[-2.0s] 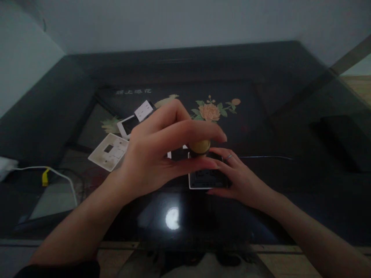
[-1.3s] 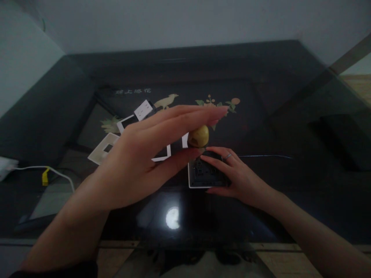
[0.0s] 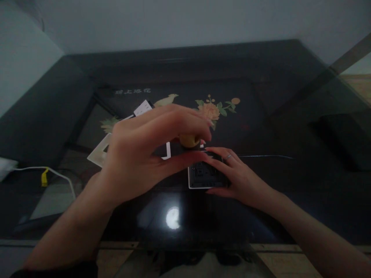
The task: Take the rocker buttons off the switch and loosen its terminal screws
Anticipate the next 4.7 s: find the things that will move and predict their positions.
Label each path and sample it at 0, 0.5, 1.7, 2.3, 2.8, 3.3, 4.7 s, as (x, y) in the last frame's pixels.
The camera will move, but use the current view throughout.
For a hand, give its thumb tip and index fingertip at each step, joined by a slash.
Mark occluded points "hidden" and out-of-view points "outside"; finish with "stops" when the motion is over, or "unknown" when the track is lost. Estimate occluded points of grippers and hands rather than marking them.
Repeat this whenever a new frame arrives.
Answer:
left hand: (204, 155)/(213, 139) (198, 150)/(216, 128) (192, 156)/(228, 122) (196, 154)/(208, 139) (205, 161)/(221, 128) (203, 153)/(214, 138) (209, 156)/(220, 141)

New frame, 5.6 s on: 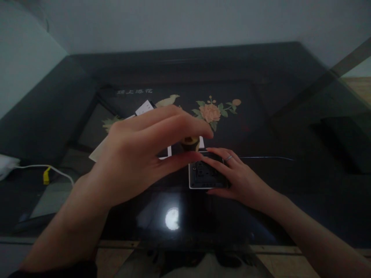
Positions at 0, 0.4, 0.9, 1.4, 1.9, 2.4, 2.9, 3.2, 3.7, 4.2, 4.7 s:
yellow and black screwdriver: (190, 144) (192, 145) (186, 143) (191, 147) (193, 150) (193, 156) (188, 149) (181, 148) (181, 154) (183, 155) (171, 144)
left hand: (201, 155)/(215, 135) (202, 154)/(213, 135) (199, 149)/(211, 132) (202, 158)/(212, 137) (202, 153)/(215, 137) (199, 161)/(217, 139) (197, 156)/(204, 144) (187, 155)/(206, 133) (187, 160)/(215, 134) (184, 159)/(219, 138) (200, 155)/(181, 136)

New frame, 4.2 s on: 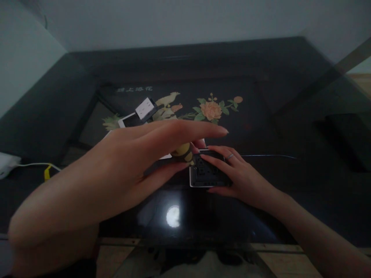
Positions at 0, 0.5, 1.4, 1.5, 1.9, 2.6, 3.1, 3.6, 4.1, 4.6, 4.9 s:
yellow and black screwdriver: (183, 152) (171, 140) (149, 125) (150, 127) (156, 137) stops
black switch module: (210, 168) (210, 168) (213, 167) (213, 168) (211, 168) (210, 169) (222, 174) (228, 182) (204, 169) stops
left hand: (184, 157)/(221, 134) (201, 152)/(182, 132) (151, 127)/(150, 125) (153, 129)/(151, 127) (159, 137)/(158, 136) (181, 153)/(186, 144) (215, 211)/(208, 145) (220, 210)/(220, 172) (207, 184)/(204, 165) (206, 187)/(202, 167) (210, 189)/(205, 168)
right hand: (210, 185)/(201, 156) (208, 185)/(202, 158) (210, 173)/(204, 157) (211, 170)/(206, 159) (214, 169)/(209, 165) (218, 160)/(213, 160) (226, 153)/(225, 155) (231, 158)/(230, 163) (222, 172)/(222, 162) (220, 176)/(217, 169) (224, 179)/(219, 181)

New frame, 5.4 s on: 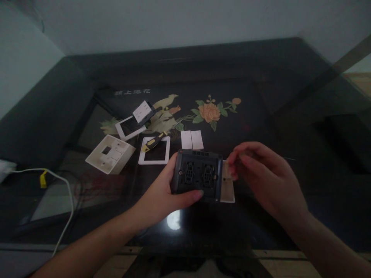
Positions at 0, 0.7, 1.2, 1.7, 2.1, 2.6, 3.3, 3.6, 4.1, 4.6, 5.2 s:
black switch module: (198, 175) (204, 178) (214, 188) (216, 193) (223, 188) (224, 192) (224, 197) (224, 197) (220, 195) (222, 195) (220, 190)
left hand: (206, 192)/(197, 157) (213, 214)/(192, 154) (219, 228)/(205, 167) (219, 236)/(209, 168) (205, 208)/(204, 161) (200, 194)/(214, 177) (196, 189)/(202, 189) (194, 189)/(199, 191) (195, 184)/(199, 189) (198, 188)/(201, 190) (198, 189)/(199, 189)
right hand: (237, 156)/(235, 154) (227, 188)/(205, 168) (218, 188)/(209, 169) (221, 202)/(209, 179) (217, 197)/(206, 173) (216, 211)/(208, 176) (216, 223)/(206, 173) (217, 225)/(208, 177) (212, 214)/(206, 175) (216, 220)/(205, 173) (216, 210)/(206, 169)

